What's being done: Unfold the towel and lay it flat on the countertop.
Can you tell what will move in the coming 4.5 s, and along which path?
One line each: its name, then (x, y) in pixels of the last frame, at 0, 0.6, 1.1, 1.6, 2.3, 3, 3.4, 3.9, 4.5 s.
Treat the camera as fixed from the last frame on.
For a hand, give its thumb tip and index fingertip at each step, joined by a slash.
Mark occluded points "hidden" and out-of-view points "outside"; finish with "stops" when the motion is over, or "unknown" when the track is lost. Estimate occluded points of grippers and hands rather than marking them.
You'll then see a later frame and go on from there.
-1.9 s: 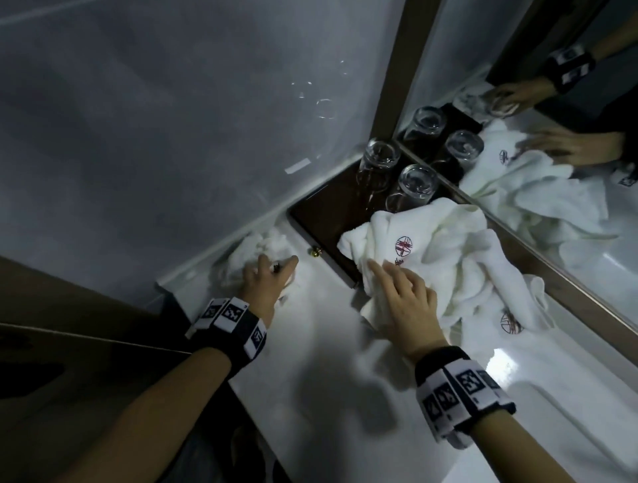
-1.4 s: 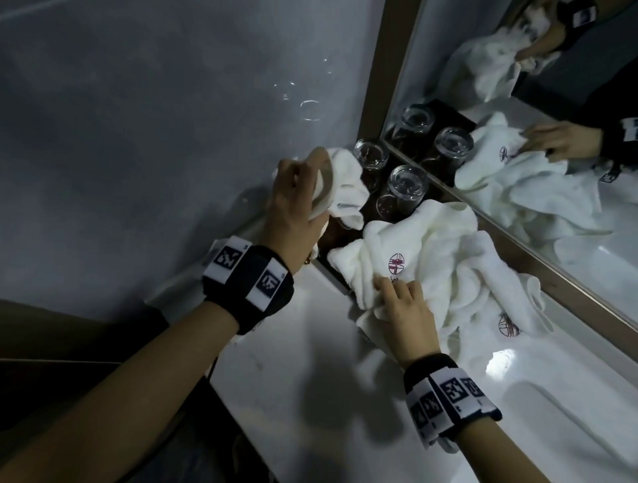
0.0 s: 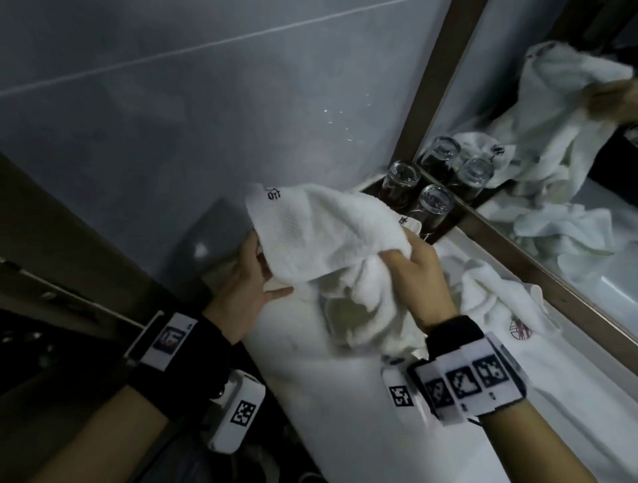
large white towel with lettering: (341, 254) (307, 306) (327, 307) (309, 317) (323, 379) (333, 408) (349, 420) (345, 380) (343, 376)
left hand: (266, 232)/(283, 226) (272, 242)/(292, 255) (291, 298)/(270, 277) (288, 315)/(277, 312) (317, 447)/(281, 386) outside (324, 463)/(320, 440) (274, 452)/(265, 459) (279, 372)/(270, 363)
right hand: (376, 242)/(368, 236) (283, 322)/(316, 258) (352, 278)/(353, 267) (314, 356)/(319, 298) (356, 427)/(342, 402) outside/(341, 434) (403, 466)/(396, 464) (422, 431)/(419, 427) (331, 375)/(331, 337)

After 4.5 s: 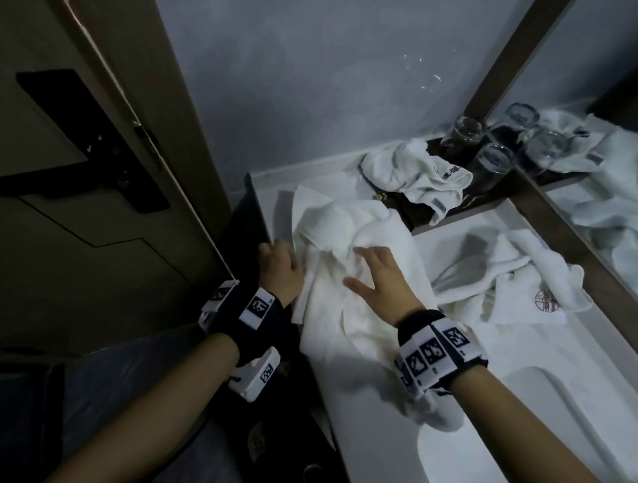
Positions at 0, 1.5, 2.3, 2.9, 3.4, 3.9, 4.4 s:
large white towel with lettering: (354, 289) (362, 267) (358, 256) (346, 261) (345, 277) (338, 288) (330, 266)
left hand: (298, 263)/(292, 256) (294, 159)/(287, 152) (332, 355)/(291, 299) (276, 309)/(279, 268) (269, 303)/(284, 288) (244, 317)/(241, 286) (240, 240)/(215, 226)
right hand: (344, 275)/(353, 247) (394, 196)/(415, 151) (350, 372)/(354, 301) (411, 339)/(401, 316) (393, 367)/(384, 347) (429, 318)/(432, 310) (419, 242)/(401, 238)

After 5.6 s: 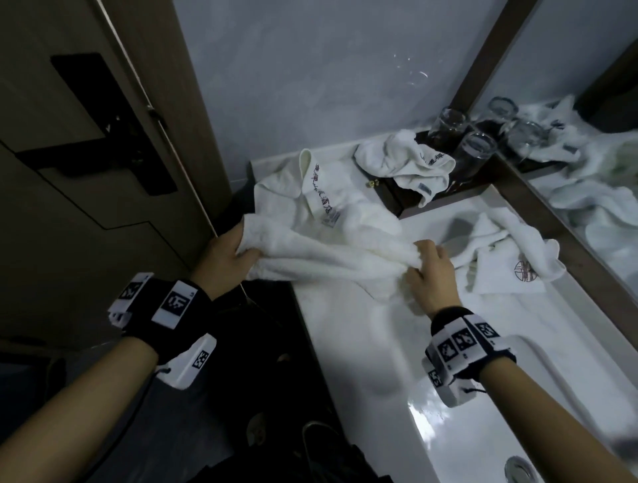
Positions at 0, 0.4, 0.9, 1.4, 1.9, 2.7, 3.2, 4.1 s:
large white towel with lettering: (329, 234) (322, 265) (313, 261) (326, 254) (325, 249) (332, 229) (341, 229) (349, 227)
left hand: (257, 243)/(261, 219) (256, 284)/(237, 247) (288, 243)/(277, 229) (292, 205)/(299, 210) (331, 202)/(334, 200) (324, 179)/(330, 176) (283, 170)/(302, 147) (366, 212)/(377, 196)
right hand: (417, 270)/(414, 250) (404, 294)/(417, 290) (334, 272)/(353, 250) (381, 259)/(363, 245) (345, 234)/(368, 223) (376, 181)/(383, 180) (393, 205)/(412, 199) (408, 181)/(402, 212)

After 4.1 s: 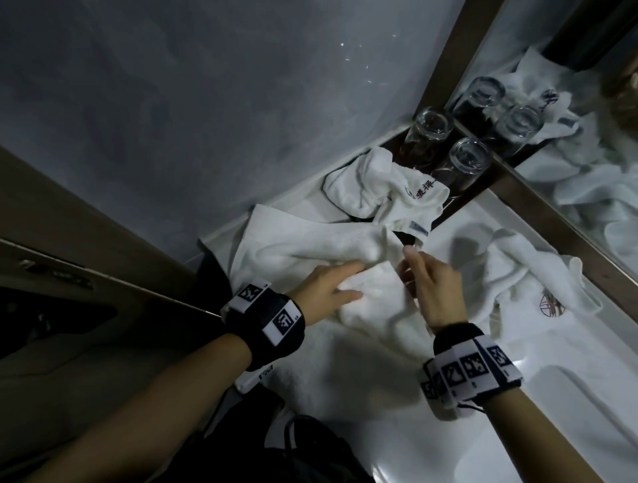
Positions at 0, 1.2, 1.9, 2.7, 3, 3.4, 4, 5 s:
large white towel with lettering: (344, 314) (342, 319) (358, 323) (339, 329) (329, 315) (327, 319) (325, 321) (331, 320)
left hand: (360, 290)/(367, 261) (367, 262)/(367, 256) (342, 291)/(331, 281) (335, 259)/(336, 248) (302, 239)/(294, 231) (284, 221)/(308, 242) (287, 238)/(298, 231) (234, 231)/(239, 225)
right hand: (403, 246)/(402, 277) (370, 247)/(362, 246) (422, 234)/(417, 233) (319, 267)/(325, 255) (344, 233)/(341, 232) (318, 232)/(328, 228) (307, 232)/(320, 238) (342, 262)/(357, 251)

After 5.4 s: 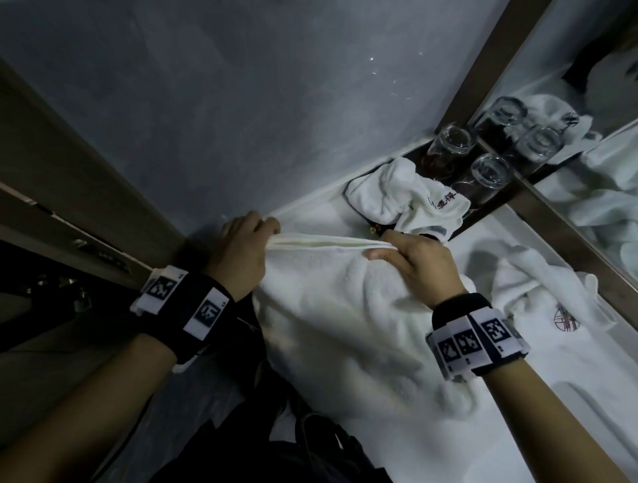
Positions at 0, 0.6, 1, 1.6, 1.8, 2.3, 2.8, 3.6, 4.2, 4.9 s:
large white towel with lettering: (357, 324) (362, 330) (359, 329) (361, 320) (363, 322) (366, 325) (368, 327) (368, 322) (374, 324) (366, 326)
left hand: (252, 251)/(270, 236) (329, 274)/(308, 267) (311, 241)/(309, 240) (283, 233)/(290, 231) (259, 239)/(281, 238) (386, 259)/(389, 246) (374, 250)/(363, 266) (353, 276)/(348, 274) (343, 272)/(326, 272) (261, 271)/(292, 258)
right hand: (370, 250)/(383, 254) (378, 268)/(392, 269) (400, 285)/(405, 272) (436, 268)/(445, 262) (442, 265)/(447, 263) (382, 249)/(397, 232) (388, 258)/(401, 255) (438, 218)/(442, 209) (421, 209)/(437, 191) (381, 250)/(387, 236)

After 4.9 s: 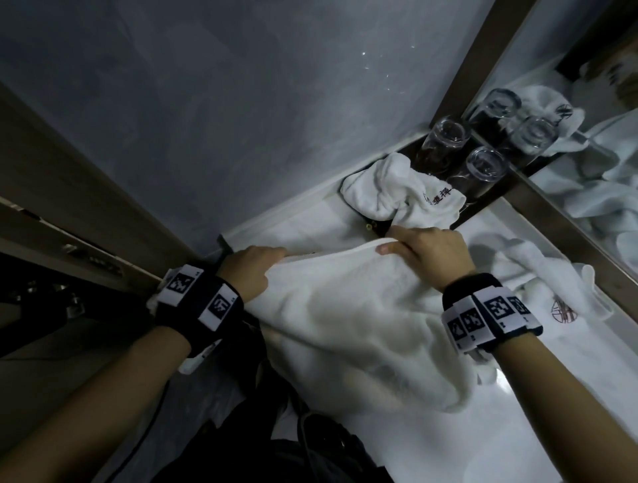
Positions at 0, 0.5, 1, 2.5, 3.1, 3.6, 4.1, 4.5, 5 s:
large white towel with lettering: (364, 324) (358, 313) (342, 314) (348, 327) (344, 311) (356, 321) (358, 314) (361, 299) (367, 296)
left hand: (257, 271)/(288, 256) (243, 236)/(257, 230) (294, 233)/(297, 225) (295, 241)/(302, 235) (252, 220)/(256, 216) (249, 268)/(279, 250) (257, 230)/(262, 235) (281, 235)/(302, 210) (323, 339)/(336, 300)
right hand: (377, 247)/(383, 232) (420, 249)/(443, 246) (333, 226)/(331, 208) (281, 237)/(308, 221) (378, 246)/(388, 240) (379, 241)/(402, 259) (424, 244)/(429, 242) (454, 219)/(444, 201) (419, 313)/(414, 293)

